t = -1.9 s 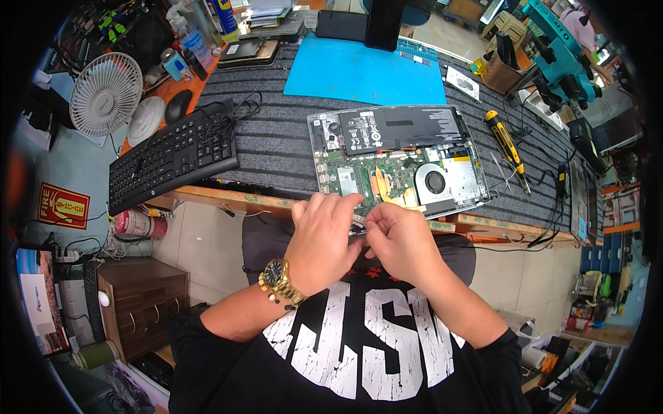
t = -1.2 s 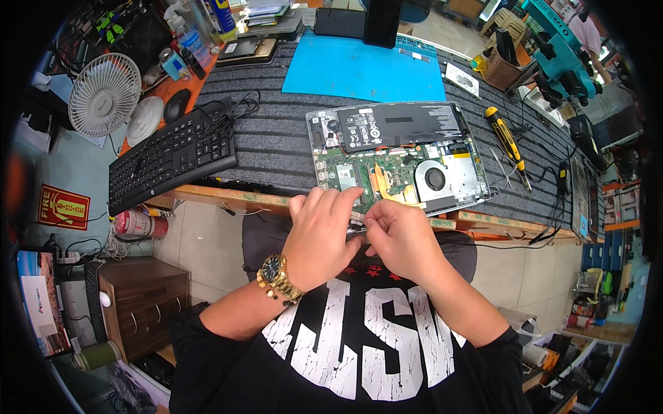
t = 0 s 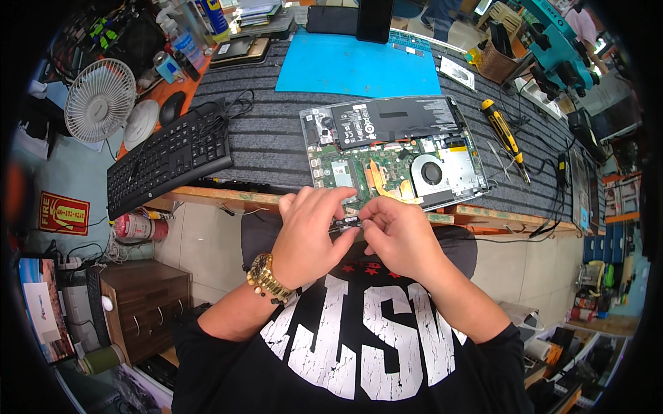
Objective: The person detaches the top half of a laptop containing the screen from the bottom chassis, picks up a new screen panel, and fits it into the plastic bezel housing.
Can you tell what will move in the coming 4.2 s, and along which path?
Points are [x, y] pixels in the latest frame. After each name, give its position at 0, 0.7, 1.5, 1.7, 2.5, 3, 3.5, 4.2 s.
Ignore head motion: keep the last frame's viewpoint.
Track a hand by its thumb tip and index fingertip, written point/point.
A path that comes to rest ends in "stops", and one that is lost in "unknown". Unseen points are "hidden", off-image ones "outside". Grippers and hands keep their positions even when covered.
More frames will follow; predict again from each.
laptop bottom chassis with exposed motherboard: [394, 153] [393, 153] [392, 153] [392, 154] [394, 158] [383, 154] [385, 152] [385, 142]
left hand: [352, 231]/[355, 196] [352, 230]/[355, 196] [347, 226]/[354, 198] [346, 225]/[355, 198] [343, 236]/[311, 162] [318, 207]/[290, 135] [314, 132]/[290, 127] [287, 123]/[296, 117]
right hand: [368, 227]/[370, 224] [368, 226]/[367, 222] [368, 226]/[358, 210] [366, 230]/[362, 219] [486, 151]/[491, 140] [486, 183]/[497, 166] [466, 150]/[464, 157] [489, 157]/[479, 149]

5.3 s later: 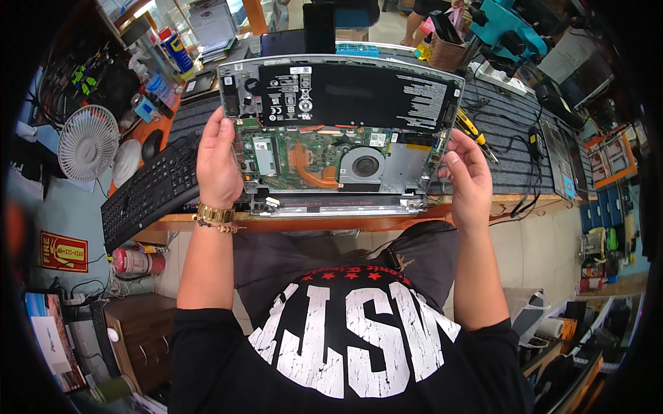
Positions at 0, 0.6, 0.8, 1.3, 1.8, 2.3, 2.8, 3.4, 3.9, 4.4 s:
laptop bottom chassis with exposed motherboard: [337, 129] [281, 73] [308, 73] [458, 161] [580, 180] [560, 158] [556, 155] stops
left hand: [225, 124]/[233, 104] [151, 101]/[156, 82] [161, 97]/[183, 74] [353, 64]/[396, 86] [254, 125]/[267, 120] [218, 183]/[219, 167] [215, 185]/[218, 169] [199, 190]/[209, 175] [196, 191]/[203, 176] [205, 183]/[212, 170]
right hand: [451, 155]/[454, 132] [473, 153]/[478, 134] [500, 139]/[480, 100] [546, 217]/[536, 189] [589, 237]/[589, 224] [575, 192]/[574, 191] [568, 188]/[560, 194] [581, 199]/[580, 198] [585, 195]/[582, 196] [586, 196]/[584, 195]

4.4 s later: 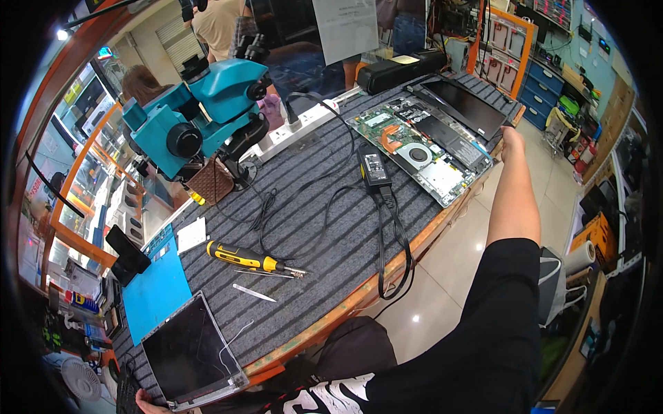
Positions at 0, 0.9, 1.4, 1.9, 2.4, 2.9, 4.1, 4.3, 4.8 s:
screen panel with plain white back: [465, 107] [455, 106] [454, 101] [447, 99] [462, 100] [468, 96] [548, 96] [481, 159] [212, 406]
thin black plastic screen bezel: [454, 117] [447, 120] [445, 118] [441, 122] [444, 125] [448, 137] stops
left hand: [140, 401]/[142, 389] [139, 405]/[141, 394] [140, 405]/[141, 393] [140, 405]/[141, 393] [140, 404]/[141, 393] [140, 402]/[143, 394] [146, 399]/[146, 392] [137, 405]/[136, 397] [167, 412]/[184, 393]
right hand: [504, 126]/[502, 127] [488, 114]/[487, 120] [489, 110]/[492, 122] [481, 109]/[478, 115] [504, 107]/[493, 111] [518, 95]/[521, 94] [619, 142]/[620, 130] [594, 196]/[593, 171] [351, 355]/[343, 325]

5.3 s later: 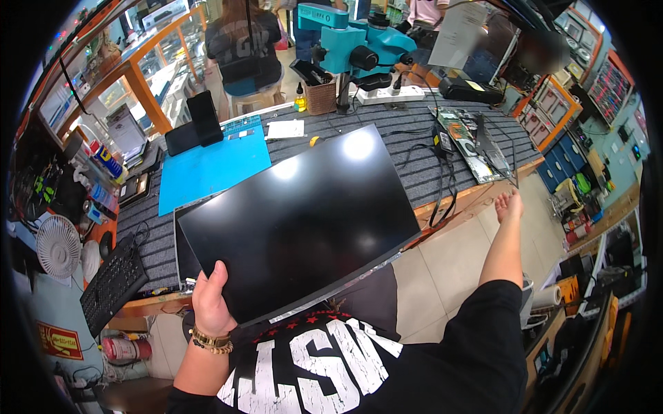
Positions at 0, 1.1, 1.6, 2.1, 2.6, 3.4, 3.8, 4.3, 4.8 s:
silver laptop lid housing: [184, 259] [184, 259] [184, 259] [184, 259] [184, 259] [184, 259] [184, 259] [200, 247] [218, 253]
screen panel with handwriting on its back: [186, 257] [186, 257] [186, 257] [186, 257] [186, 257] [186, 257] [186, 257] [199, 244] [218, 250]
screen panel with plain white back: [300, 223] [288, 183] [354, 219] [314, 232] [306, 233] [304, 236] [404, 211] [412, 197] [512, 188]
left hand: [217, 264]/[232, 245] [211, 257]/[210, 228] [304, 302]/[317, 273] [230, 284]/[236, 268] [219, 282]/[227, 277] [217, 283]/[226, 274] [259, 321]/[274, 315] [233, 279]/[258, 294] [210, 296]/[228, 304]
right hand: [514, 186]/[508, 190] [527, 169]/[516, 164] [398, 230]/[378, 209] [382, 253]/[365, 219] [376, 258]/[359, 222] [377, 251]/[356, 219] [429, 217]/[392, 194] [455, 204]/[423, 184] [534, 206]/[517, 184]

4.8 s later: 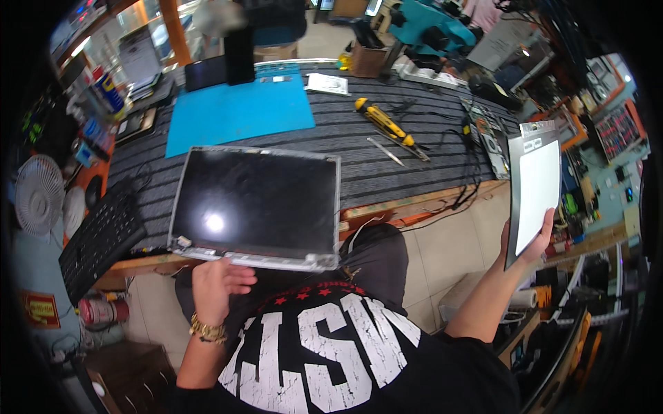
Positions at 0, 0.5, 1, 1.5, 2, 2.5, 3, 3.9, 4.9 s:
silver laptop lid housing: [257, 207] [252, 212] [247, 212] [247, 201] [251, 199] [259, 206] [281, 208] [282, 203] [300, 202]
screen panel with handwriting on its back: [257, 203] [252, 209] [248, 209] [247, 198] [251, 196] [264, 204] [286, 206] [287, 163] [306, 197]
screen panel with plain white back: [534, 191] [529, 169] [507, 157] [490, 146] [491, 152] [488, 150] [488, 144] [492, 152] [492, 152]
left hand: [225, 258]/[243, 267] [219, 258]/[232, 263] [199, 246]/[209, 241] [194, 225]/[204, 222] [195, 220]/[207, 219] [204, 220]/[209, 232] [220, 216]/[224, 233] [236, 167]/[279, 155] [236, 200]/[241, 191]
right hand: [554, 212]/[543, 190] [545, 200]/[542, 184] [527, 166]/[522, 162] [513, 155]/[507, 154] [512, 165]/[506, 164] [510, 160]/[505, 169] [495, 150]/[492, 149] [372, 220]/[329, 142] [345, 193]/[351, 204]

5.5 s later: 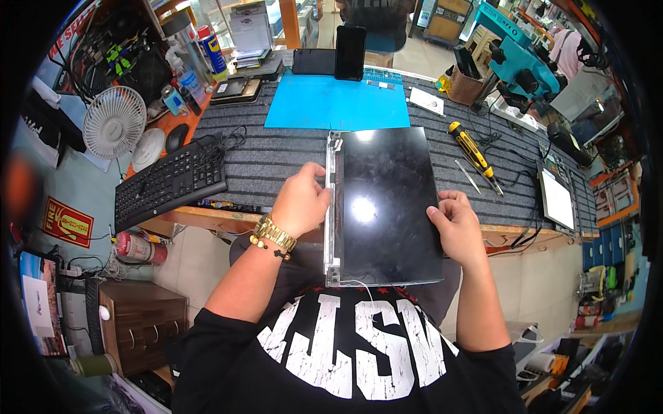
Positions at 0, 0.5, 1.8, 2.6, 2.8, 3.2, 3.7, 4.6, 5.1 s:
silver laptop lid housing: [381, 207] [333, 219] [381, 216] stops
screen panel with handwriting on its back: [388, 207] [391, 206] [297, 164] [291, 163] [290, 164] [289, 162] stops
left hand: [326, 190]/[323, 176] [333, 211]/[328, 205] [287, 198]/[312, 207] [285, 195]/[313, 207] [284, 193]/[312, 206] [284, 195]/[313, 202] stops
right hand: [434, 207]/[445, 218] [436, 192]/[449, 209] [345, 177]/[337, 163] [340, 173]/[340, 168] stops

